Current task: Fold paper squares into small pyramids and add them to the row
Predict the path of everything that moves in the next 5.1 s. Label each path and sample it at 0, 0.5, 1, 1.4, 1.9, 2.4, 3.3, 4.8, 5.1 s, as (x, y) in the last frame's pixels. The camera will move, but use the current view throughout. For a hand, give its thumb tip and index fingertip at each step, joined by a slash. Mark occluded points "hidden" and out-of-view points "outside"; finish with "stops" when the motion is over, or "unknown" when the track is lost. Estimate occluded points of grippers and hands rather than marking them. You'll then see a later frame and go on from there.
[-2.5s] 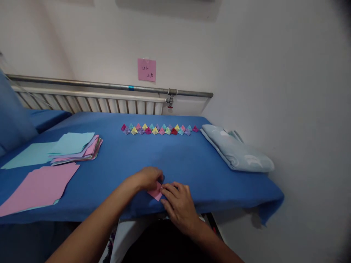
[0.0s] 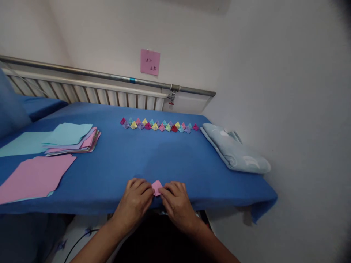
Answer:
left hand: (152, 193)/(156, 192) (153, 189)/(155, 190) (152, 190)/(156, 189) (151, 190)/(156, 189) (151, 189)/(156, 189) (151, 189)/(159, 188) (153, 184)/(151, 188) (156, 197)/(161, 190) (155, 199)/(161, 190)
right hand: (163, 194)/(157, 191) (165, 192)/(158, 191) (165, 192)/(159, 193) (166, 193)/(159, 192) (165, 194)/(158, 192) (166, 194)/(160, 191) (166, 187)/(163, 190) (166, 198)/(160, 190) (170, 200)/(163, 191)

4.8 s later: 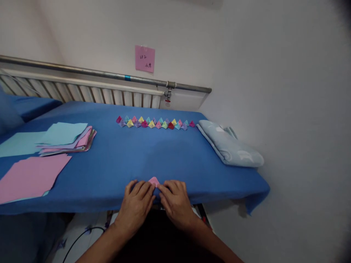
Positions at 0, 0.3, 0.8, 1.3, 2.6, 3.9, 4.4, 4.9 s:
small pink origami paper: (154, 182) (155, 184) (154, 182) (158, 184) (158, 171) (156, 173) (157, 176) (159, 181)
left hand: (152, 193)/(158, 186) (151, 195)/(158, 186) (155, 192)/(157, 186) (156, 182)/(153, 184) (154, 176)/(157, 177) (152, 171)/(154, 170) (156, 180)/(152, 167) (160, 185)/(159, 186)
right hand: (162, 193)/(156, 186) (166, 196)/(160, 187) (167, 195)/(161, 187) (171, 191)/(164, 187) (158, 171)/(157, 171) (162, 171)/(156, 170) (164, 173)/(160, 171) (163, 175)/(159, 180)

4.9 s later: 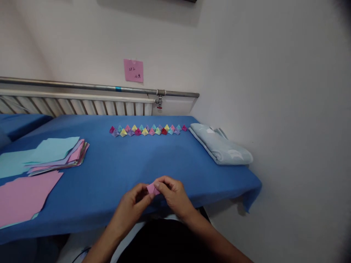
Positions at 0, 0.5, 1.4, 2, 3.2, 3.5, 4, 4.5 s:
left hand: (154, 193)/(154, 193) (156, 196)/(154, 203) (153, 192)/(148, 202) (142, 194)/(152, 194) (148, 194)/(151, 191) (148, 193)/(150, 191) (149, 189)/(148, 192) (148, 187)/(146, 190)
right hand: (156, 182)/(153, 188) (155, 184)/(155, 191) (153, 186)/(152, 191) (150, 186)/(148, 190) (154, 193)/(151, 195) (155, 192)/(152, 194) (155, 188)/(154, 192) (155, 186)/(156, 192)

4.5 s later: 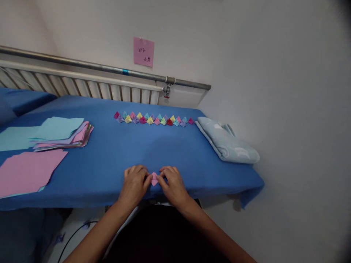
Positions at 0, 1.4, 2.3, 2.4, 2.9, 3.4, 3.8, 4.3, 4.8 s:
small pink origami paper: (154, 179) (154, 180) (155, 186) (155, 190) (147, 177) (153, 190) (157, 198) (150, 179) (155, 179)
left hand: (151, 174)/(149, 177) (149, 174)/(147, 176) (150, 191)/(156, 187) (150, 192)/(155, 191) (147, 180)/(146, 184) (143, 192)/(149, 178) (156, 199)/(158, 197) (152, 180)/(149, 184) (152, 176)/(153, 180)
right hand: (158, 174)/(159, 180) (158, 176)/(161, 176) (164, 179)/(162, 177) (164, 179)/(163, 178) (149, 182)/(149, 176) (155, 186)/(155, 178) (158, 197)/(156, 187) (154, 181)/(154, 178) (155, 179)/(154, 180)

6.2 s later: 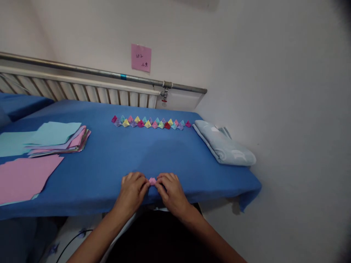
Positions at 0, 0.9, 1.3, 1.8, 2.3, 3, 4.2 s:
left hand: (149, 182)/(149, 184) (148, 179)/(146, 183) (147, 179)/(145, 184) (144, 180)/(145, 179) (143, 194)/(153, 183) (147, 192)/(155, 181) (149, 179)/(154, 177)
right hand: (156, 182)/(155, 187) (157, 181)/(158, 186) (156, 180)/(158, 184) (156, 181)/(159, 183) (156, 180)/(159, 183) (157, 179)/(158, 182) (160, 178)/(156, 176)

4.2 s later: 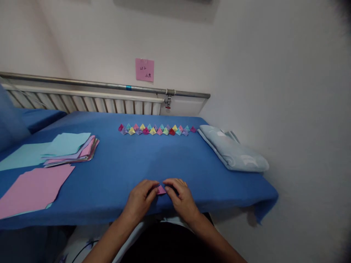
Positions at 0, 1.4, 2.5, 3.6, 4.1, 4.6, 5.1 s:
left hand: (156, 187)/(160, 185) (158, 190)/(155, 189) (158, 188)/(156, 186) (156, 186)/(157, 182) (156, 183)/(158, 183) (157, 181)/(158, 185) (157, 180)/(159, 183)
right hand: (167, 187)/(162, 184) (170, 193)/(168, 195) (170, 190)/(168, 193) (170, 191)/(168, 195) (169, 190)/(161, 187) (167, 183)/(160, 192) (169, 195)/(162, 193)

